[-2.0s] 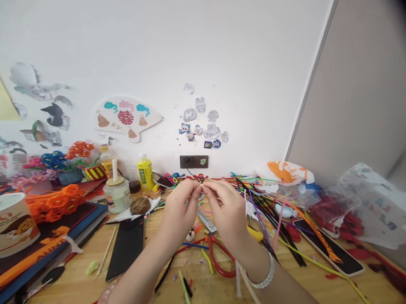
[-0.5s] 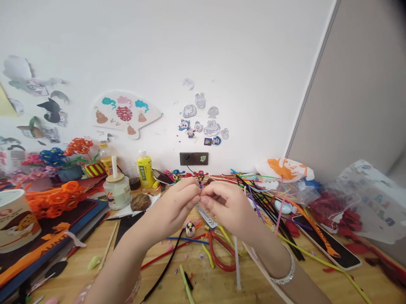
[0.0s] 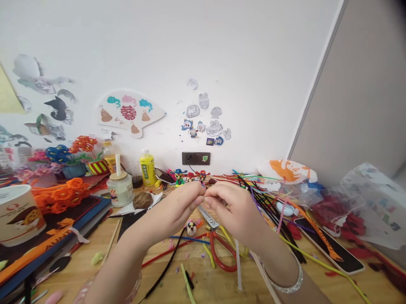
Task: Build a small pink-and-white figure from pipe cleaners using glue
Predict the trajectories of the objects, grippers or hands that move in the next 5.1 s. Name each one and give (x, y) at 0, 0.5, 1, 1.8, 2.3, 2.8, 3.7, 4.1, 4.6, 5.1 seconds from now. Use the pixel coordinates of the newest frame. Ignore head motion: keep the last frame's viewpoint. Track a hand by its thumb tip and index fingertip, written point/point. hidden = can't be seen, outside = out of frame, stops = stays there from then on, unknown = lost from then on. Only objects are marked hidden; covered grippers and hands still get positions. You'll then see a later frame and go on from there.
long pale pink pipe cleaner: (262, 271) (266, 274) (259, 260) (230, 238) (205, 168) (194, 137) (181, 163) (212, 163) (189, 145) (218, 164)
left hand: (202, 199)/(201, 207) (203, 203)/(195, 215) (202, 196)/(198, 207) (199, 180)/(196, 193) (207, 188)/(204, 200) (207, 187)/(202, 200) (210, 192)/(201, 202) (212, 194)/(210, 197) (214, 196)/(209, 206) (211, 188)/(210, 194)
right hand: (207, 198)/(205, 209) (206, 204)/(202, 211) (207, 198)/(207, 206) (209, 191)/(204, 192) (207, 189)/(208, 193) (208, 185)/(207, 189) (206, 191)/(206, 191) (209, 185)/(211, 186) (209, 191)/(211, 191) (208, 180)/(211, 186)

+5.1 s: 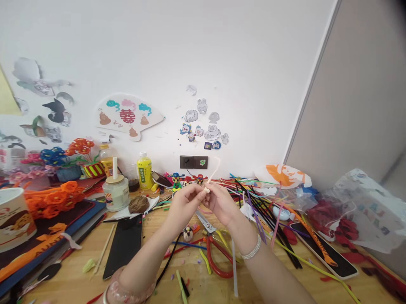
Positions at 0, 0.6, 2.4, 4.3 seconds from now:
long pale pink pipe cleaner: (216, 169) (242, 230) (221, 185) (197, 217)
red and yellow handled scissors: (213, 236) (213, 236) (225, 222) (220, 233)
left hand: (208, 192)/(208, 198) (201, 190)/(196, 199) (190, 191)/(188, 198) (194, 212)/(191, 217)
right hand: (206, 185)/(209, 190) (203, 195)/(200, 202) (219, 230)/(217, 217) (214, 231)/(214, 230)

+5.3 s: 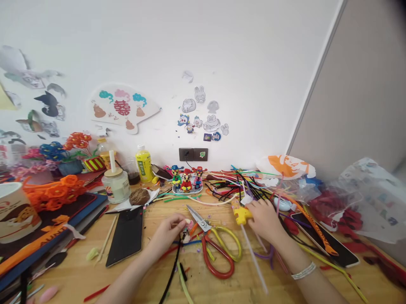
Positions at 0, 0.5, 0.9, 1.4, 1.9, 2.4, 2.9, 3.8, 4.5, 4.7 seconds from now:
yellow hot glue gun: (242, 215) (233, 222) (223, 230) (222, 231) (223, 230) (224, 230) (226, 229) (238, 223) stops

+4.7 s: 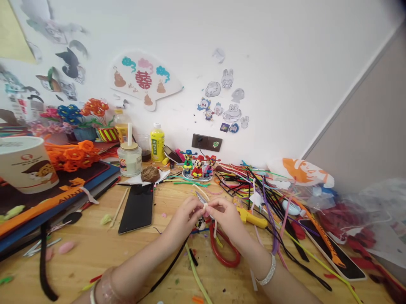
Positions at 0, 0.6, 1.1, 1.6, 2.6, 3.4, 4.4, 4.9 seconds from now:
small figure head with black stem: (201, 224) (200, 221) (202, 211) (202, 210) (202, 211) (202, 210) (204, 203) (203, 204)
left hand: (205, 209)/(206, 215) (203, 208)/(206, 214) (199, 203)/(203, 204) (199, 203)/(202, 203) (200, 204)/(203, 204) (201, 204)/(204, 203) (203, 203)/(201, 198) (201, 204)/(201, 192)

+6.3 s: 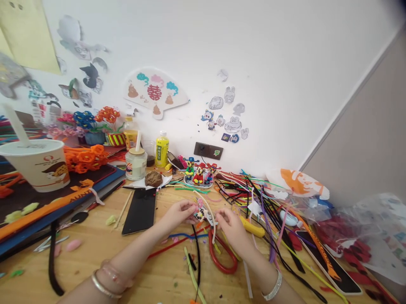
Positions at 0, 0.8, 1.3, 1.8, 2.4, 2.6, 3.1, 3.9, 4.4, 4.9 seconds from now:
long pale pink pipe cleaner: (208, 206) (208, 206) (209, 206) (205, 202) (172, 205) (168, 204) (170, 204) (163, 236) (203, 231) (219, 221)
left hand: (200, 207)/(199, 209) (189, 209)/(191, 214) (189, 207)/(189, 210) (201, 216)/(207, 208) (207, 225)/(210, 219) (207, 225)/(211, 219) (207, 225)/(212, 220) (210, 226)/(218, 226) (211, 230)/(216, 227) (221, 224)/(214, 233)
right hand: (218, 214)/(216, 219) (199, 264)/(193, 260) (219, 241)/(211, 242) (217, 226)/(214, 229) (217, 223)/(212, 223) (217, 222)/(213, 227) (223, 223)/(221, 230) (217, 231)/(213, 231) (218, 231)/(211, 231) (224, 222)/(218, 220)

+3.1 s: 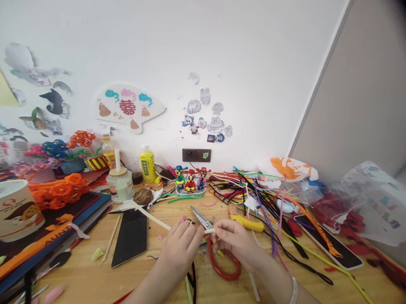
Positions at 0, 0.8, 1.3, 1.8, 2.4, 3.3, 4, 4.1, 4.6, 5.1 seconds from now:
long pale pink pipe cleaner: (159, 222) (154, 260) (195, 244) (214, 228) hidden hidden hidden hidden hidden hidden
left hand: (199, 237)/(205, 229) (204, 235)/(213, 234) (199, 244)/(206, 239) (212, 233)/(208, 243) (204, 236)/(201, 250) (206, 240)/(208, 248) (205, 236)/(205, 248) (206, 238)/(206, 250) (207, 233)/(203, 249) (207, 232)/(203, 248)
right hand: (215, 230)/(215, 238) (211, 240)/(207, 241) (209, 241)/(203, 243) (216, 229)/(211, 227) (208, 243)/(204, 253) (210, 238)/(214, 253) (210, 239)/(215, 256) (210, 238)/(217, 256) (211, 242)/(206, 241) (209, 242)/(204, 239)

